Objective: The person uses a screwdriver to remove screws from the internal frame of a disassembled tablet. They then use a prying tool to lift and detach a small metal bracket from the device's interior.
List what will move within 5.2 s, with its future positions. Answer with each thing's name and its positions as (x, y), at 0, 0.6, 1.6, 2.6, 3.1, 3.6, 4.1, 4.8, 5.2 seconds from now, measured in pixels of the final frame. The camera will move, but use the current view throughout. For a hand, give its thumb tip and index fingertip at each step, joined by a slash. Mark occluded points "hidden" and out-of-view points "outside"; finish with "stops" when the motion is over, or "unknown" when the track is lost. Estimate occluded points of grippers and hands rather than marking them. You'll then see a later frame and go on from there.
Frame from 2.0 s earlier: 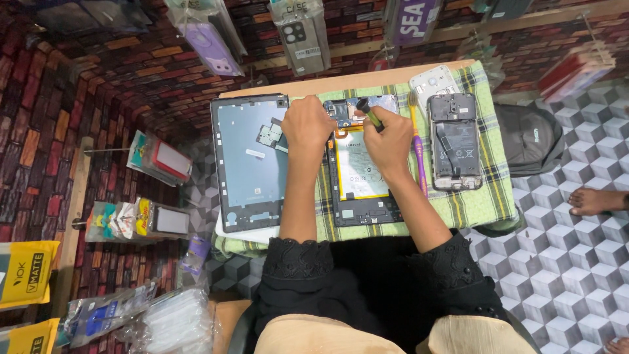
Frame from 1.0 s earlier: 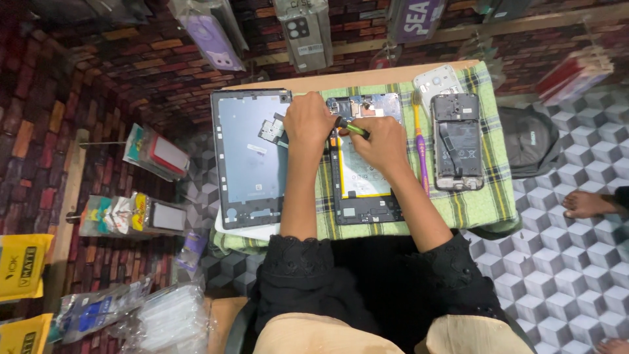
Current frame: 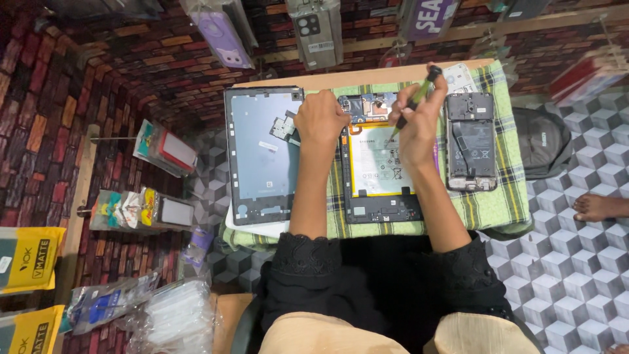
green and black screwdriver: (414, 101) (396, 105) (397, 98) (389, 100) (392, 100) (390, 100) (384, 99) (401, 92) (402, 90)
left hand: (344, 118)/(337, 113) (351, 112)/(336, 105) (349, 121)/(333, 103) (351, 117)/(339, 102) (347, 114)/(340, 113) (352, 113)/(338, 109) (283, 148)/(287, 111) (286, 133)/(279, 120) (285, 134)/(292, 103)
right hand: (406, 106)/(433, 64) (371, 116)/(413, 83) (369, 110)/(415, 73) (362, 116)/(404, 76) (367, 115)/(410, 74) (364, 115)/(406, 75) (358, 116)/(399, 73) (382, 102)/(429, 65) (381, 100)/(429, 62)

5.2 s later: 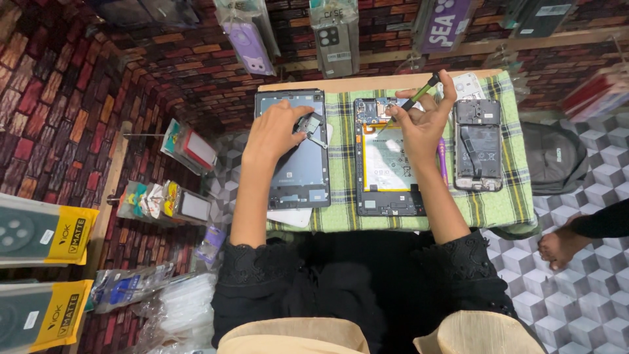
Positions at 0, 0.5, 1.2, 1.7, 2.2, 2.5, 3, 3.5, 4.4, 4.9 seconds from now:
green and black screwdriver: (415, 98) (416, 97) (420, 96) (423, 93) (424, 94) (426, 95) (444, 98) (439, 97) (438, 96) (433, 95)
small metal bracket: (311, 126) (305, 123) (377, 105) (383, 107) (381, 108) (373, 105) stops
left hand: (302, 136)/(309, 107) (300, 137)/(301, 109) (367, 105)/(361, 94) (365, 109)/(374, 90) (365, 103)/(371, 88) (363, 90)/(372, 78) (367, 95)/(369, 93) (364, 96)/(366, 94) (359, 110)/(366, 97) (296, 194)/(293, 168)
right hand: (394, 107)/(441, 73) (394, 107)/(440, 73) (404, 98)/(450, 69) (406, 95)/(451, 70) (412, 96)/(455, 71) (414, 93)/(459, 70) (434, 92)/(485, 78) (428, 93)/(477, 76) (426, 93)/(473, 76) (419, 91)/(468, 78)

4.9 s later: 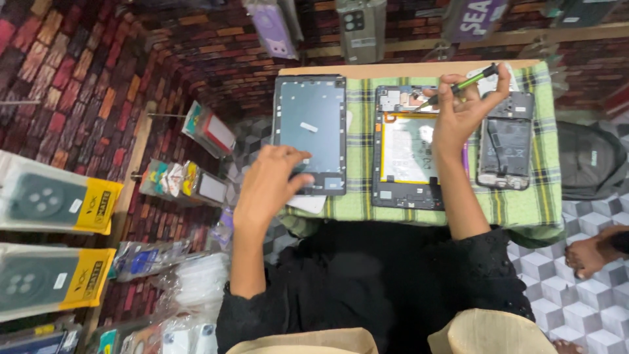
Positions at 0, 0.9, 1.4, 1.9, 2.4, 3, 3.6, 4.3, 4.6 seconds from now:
green and black screwdriver: (460, 87) (465, 85) (464, 85) (466, 86) (504, 95) (478, 96) stops
grey-blue tablet back cover: (310, 135) (306, 121) stops
left hand: (311, 180)/(309, 154) (322, 162)/(325, 153) (319, 155)/(318, 155) (351, 149)/(346, 142) (426, 114)/(423, 105) (422, 109)/(423, 103) (425, 108)/(423, 90) (425, 109)/(424, 102) (427, 110)/(425, 103)
right hand: (445, 81)/(500, 69) (450, 80)/(506, 66) (447, 81)/(504, 67) (453, 81)/(506, 67) (497, 92)/(557, 96) (465, 96)/(523, 90) (472, 98)/(528, 96) stops

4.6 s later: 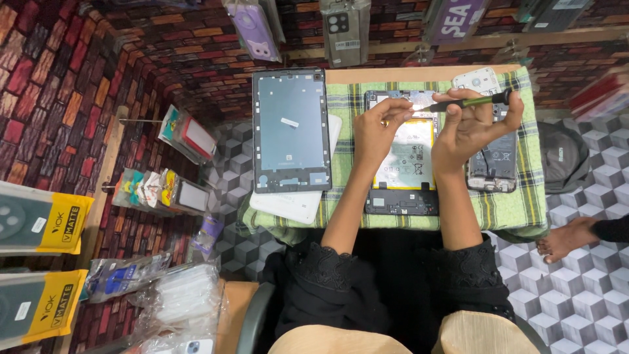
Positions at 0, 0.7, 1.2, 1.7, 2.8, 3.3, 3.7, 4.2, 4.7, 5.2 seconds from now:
green and black screwdriver: (464, 102) (467, 103) (465, 104) (464, 104) (438, 95) (436, 96) (437, 98) (438, 95) (434, 98) (442, 95)
left hand: (411, 113)/(409, 106) (411, 116)/(411, 109) (411, 115)/(410, 108) (411, 114)/(410, 101) (391, 123)/(398, 114) stops
right hand: (454, 101)/(508, 98) (456, 101)/(513, 99) (455, 102)/(507, 101) (454, 102)/(510, 97) (436, 99)/(467, 79) (433, 99)/(459, 79) (424, 99)/(458, 82) (433, 102)/(460, 83) (418, 97)/(453, 79) (427, 98)/(467, 81)

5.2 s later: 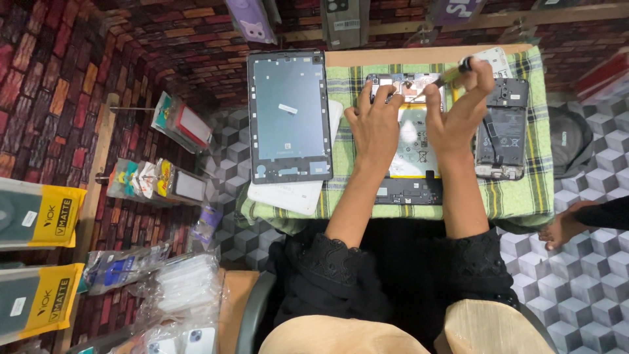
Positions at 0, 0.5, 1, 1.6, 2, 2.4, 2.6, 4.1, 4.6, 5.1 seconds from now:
left hand: (389, 111)/(400, 99) (390, 109)/(399, 99) (396, 144)/(407, 123) (324, 147)/(324, 140) (316, 141)/(311, 142) (303, 137)/(300, 137) (358, 139)/(356, 135) (398, 100)/(394, 85) stops
right hand: (430, 82)/(473, 63) (431, 89)/(462, 64) (428, 83)/(462, 61) (428, 77)/(468, 60) (427, 79)/(466, 60) (428, 78)/(469, 59) (440, 80)/(464, 61) (438, 84)/(484, 74) (436, 86)/(480, 77) (440, 88)/(480, 77)

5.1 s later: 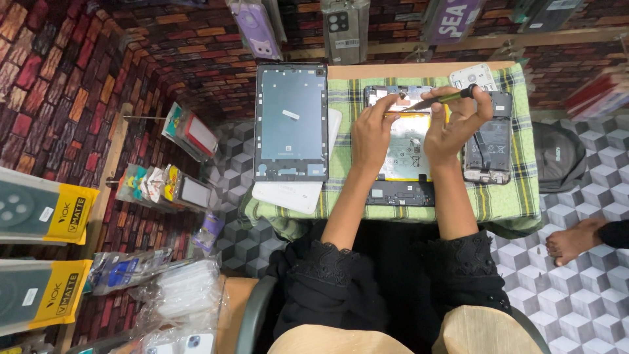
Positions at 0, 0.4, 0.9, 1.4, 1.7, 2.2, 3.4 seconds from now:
green and black screwdriver: (441, 98) (451, 90) (452, 91) (451, 91) (446, 88) (449, 91) (453, 90)
left hand: (396, 113)/(395, 97) (386, 111)/(391, 100) (391, 113)/(395, 104) (390, 113)/(395, 104) (392, 114)/(396, 104) (392, 115)/(396, 105) (394, 118)/(399, 109)
right hand: (434, 100)/(470, 90) (452, 89)/(474, 76) (453, 91)/(476, 77) (451, 90)/(475, 73) (450, 96)/(466, 73) (440, 90)/(474, 69) (451, 84)/(481, 70)

